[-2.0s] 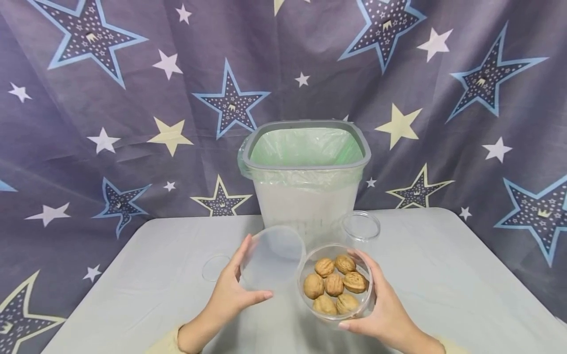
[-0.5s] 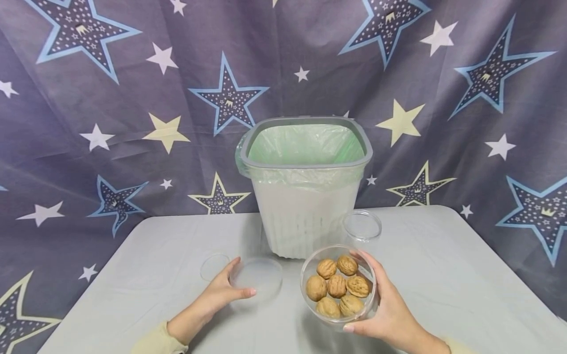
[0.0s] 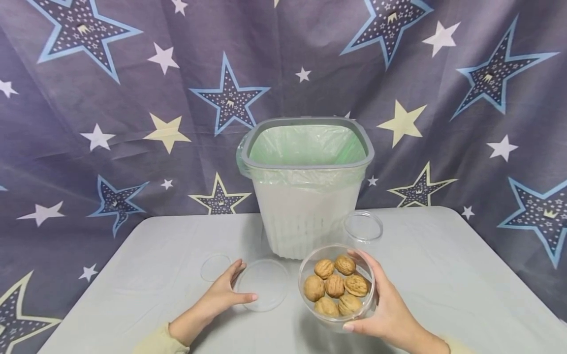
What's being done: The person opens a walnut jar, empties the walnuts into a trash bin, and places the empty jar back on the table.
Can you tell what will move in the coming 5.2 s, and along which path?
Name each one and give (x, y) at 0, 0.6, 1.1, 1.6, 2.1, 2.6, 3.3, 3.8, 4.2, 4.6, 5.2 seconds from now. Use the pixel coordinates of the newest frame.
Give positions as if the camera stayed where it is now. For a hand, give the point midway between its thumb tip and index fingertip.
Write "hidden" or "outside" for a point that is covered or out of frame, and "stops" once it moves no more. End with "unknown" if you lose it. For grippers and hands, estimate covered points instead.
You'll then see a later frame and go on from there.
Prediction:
wide clear plastic jar: (337, 285) (340, 275) (353, 264) (371, 242) (393, 200) (385, 150) (363, 117) (358, 109) (356, 111) (350, 115) (346, 108)
bunch of walnuts: (336, 286) (338, 275) (350, 268) (365, 245) (385, 206) (377, 158) (364, 123) (360, 116) (358, 117) (354, 119) (350, 112)
left hand: (243, 275) (242, 247) (230, 201) (234, 165) (251, 147) (260, 139) stops
right hand: (342, 285) (346, 275) (358, 263) (376, 237) (397, 197) (390, 141) (365, 107) (357, 105) (355, 110) (349, 115) (346, 109)

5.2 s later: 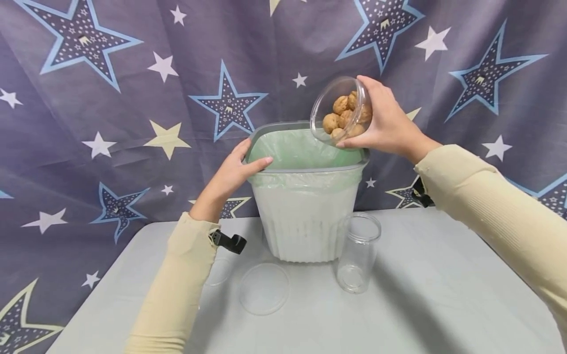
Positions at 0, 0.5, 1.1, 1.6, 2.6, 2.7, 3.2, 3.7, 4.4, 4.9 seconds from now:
wide clear plastic jar: (342, 112) (338, 121) (333, 130) (335, 125) (330, 131) (330, 133) (333, 129) stops
bunch of walnuts: (346, 116) (341, 125) (337, 132) (335, 128) (329, 141) (329, 143) (332, 140) stops
right hand: (342, 113) (337, 121) (334, 130) (332, 128) (328, 131) (328, 133) (330, 130) stops

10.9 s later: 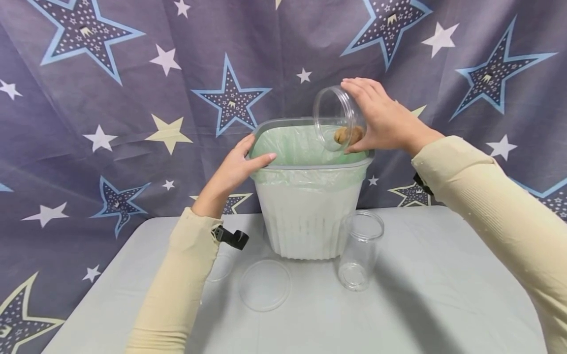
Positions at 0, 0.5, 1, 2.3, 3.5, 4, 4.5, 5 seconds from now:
wide clear plastic jar: (339, 119) (331, 122) (336, 121) (338, 122) (336, 117) (334, 124) (369, 103) (415, 113)
bunch of walnuts: (347, 136) (338, 140) (340, 139) (337, 140) hidden hidden hidden hidden
right hand: (338, 120) (335, 122) (335, 123) (336, 125) (335, 124) (334, 129) (369, 111) (415, 119)

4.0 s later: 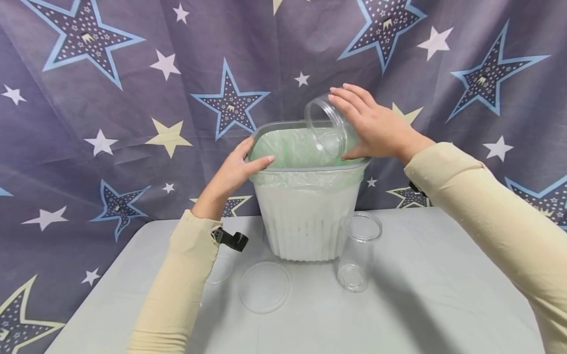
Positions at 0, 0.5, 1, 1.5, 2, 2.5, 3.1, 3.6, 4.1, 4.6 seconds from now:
wide clear plastic jar: (331, 127) (365, 106) (411, 115) (409, 158) (404, 185) (402, 217) (403, 238) (402, 250) (403, 253) (402, 255)
right hand: (331, 131) (365, 114) (411, 121) (410, 160) (405, 186) (405, 213) (405, 231) (403, 240) (406, 248) (406, 251)

